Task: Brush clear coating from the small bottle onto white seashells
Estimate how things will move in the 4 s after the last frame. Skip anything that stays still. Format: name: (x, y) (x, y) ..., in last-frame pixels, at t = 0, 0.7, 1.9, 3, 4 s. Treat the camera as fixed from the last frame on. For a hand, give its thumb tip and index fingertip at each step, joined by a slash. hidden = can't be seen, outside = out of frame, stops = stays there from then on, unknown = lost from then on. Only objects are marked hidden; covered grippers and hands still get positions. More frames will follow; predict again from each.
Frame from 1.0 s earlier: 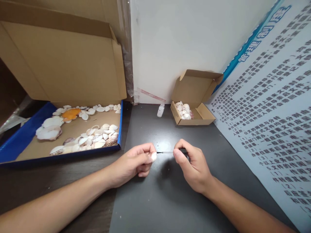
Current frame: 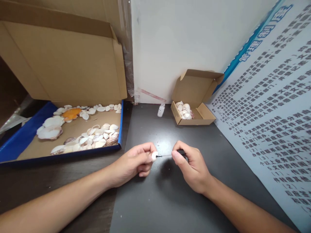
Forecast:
small white seashell: (155, 155) (155, 154) (151, 147) (154, 148) (155, 148)
left hand: (158, 157)/(152, 159) (157, 156)/(153, 158) (153, 149)/(147, 152) (154, 150)/(150, 153) (157, 150)/(152, 153)

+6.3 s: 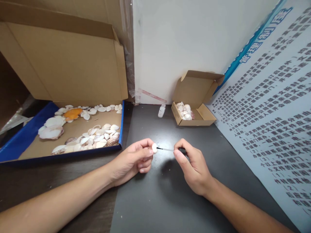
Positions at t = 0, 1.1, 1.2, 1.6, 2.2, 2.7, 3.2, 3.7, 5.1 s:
right hand: (174, 151)/(178, 159) (172, 153)/(177, 162) (171, 153)/(175, 160) (170, 152)/(174, 159) (171, 152)/(171, 157) (172, 150)/(168, 152) (171, 151)/(167, 153) (170, 152)/(166, 154) (176, 149)/(173, 153)

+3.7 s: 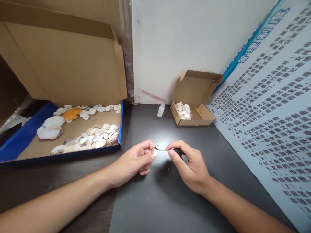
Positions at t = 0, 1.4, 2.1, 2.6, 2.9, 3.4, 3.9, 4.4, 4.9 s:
right hand: (169, 152)/(165, 153) (175, 148)/(172, 152) (170, 154)/(170, 159) (171, 154)/(170, 158) (173, 154)/(171, 157) (173, 153)/(172, 157) (172, 154)/(171, 158) (171, 156)/(168, 156) (168, 157)/(167, 161)

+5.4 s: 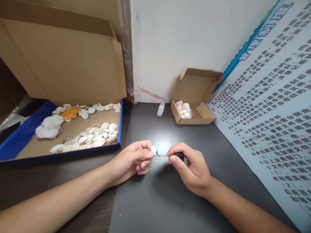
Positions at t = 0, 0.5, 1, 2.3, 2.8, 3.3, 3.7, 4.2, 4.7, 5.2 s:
small white seashell: (154, 150) (154, 150) (152, 151) (152, 161) (153, 161) (152, 159) (153, 160) stops
black-capped applicator brush: (170, 155) (170, 151) (171, 150) (172, 158) (170, 164) (174, 159) (172, 158) (174, 159) (173, 157) (171, 159)
left hand: (156, 153)/(150, 156) (155, 153)/(150, 154) (153, 155)/(149, 155) (152, 163)/(146, 163) (152, 165)/(149, 164) (150, 163)/(148, 163) (152, 166)/(148, 163) (153, 165)/(149, 162) (155, 163)/(150, 162) (159, 162)/(152, 162)
right hand: (169, 157)/(168, 159) (170, 151)/(170, 155) (171, 148)/(170, 153) (173, 158)/(174, 164) (169, 164)/(170, 169) (175, 158)/(176, 165) (172, 158)/(175, 165) (176, 156)/(177, 164) (174, 157)/(176, 164) (172, 159)/(173, 166)

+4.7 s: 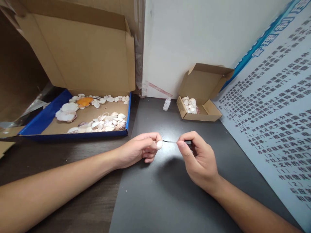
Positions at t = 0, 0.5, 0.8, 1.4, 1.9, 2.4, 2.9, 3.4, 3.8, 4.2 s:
left hand: (160, 147)/(155, 146) (164, 146)/(157, 146) (166, 146)/(158, 148) (168, 145)/(160, 146) (167, 146)/(159, 147) (162, 146)/(157, 145) stops
right hand: (178, 142)/(180, 148) (176, 144)/(177, 150) (178, 142)/(180, 149) (177, 142)/(178, 149) (178, 141)/(180, 149) (174, 141)/(177, 149) (174, 140)/(175, 147) (174, 141)/(174, 147) (175, 142)/(175, 148) (172, 143)/(173, 147)

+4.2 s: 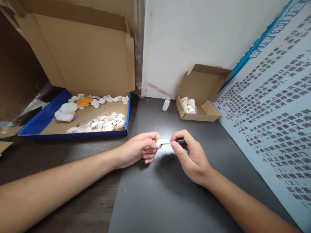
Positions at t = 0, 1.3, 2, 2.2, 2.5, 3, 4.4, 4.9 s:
small white seashell: (159, 143) (157, 135) (159, 135) (159, 133) (160, 136) stops
black-capped applicator brush: (173, 143) (176, 138) (174, 143) (175, 145) (176, 141) (176, 142) (178, 139) (175, 141)
left hand: (161, 146)/(156, 145) (157, 137)/(156, 137) (161, 137)/(156, 140) (161, 137)/(157, 139) (162, 138)/(158, 141) (162, 138)/(159, 142) (162, 138)/(159, 140) (162, 140)/(158, 140)
right hand: (171, 143)/(172, 146) (176, 142)/(179, 146) (172, 146)/(179, 150) (172, 148)/(180, 152) (173, 145)/(180, 148) (173, 147)/(180, 149) (178, 142)/(183, 147) (174, 144)/(179, 148)

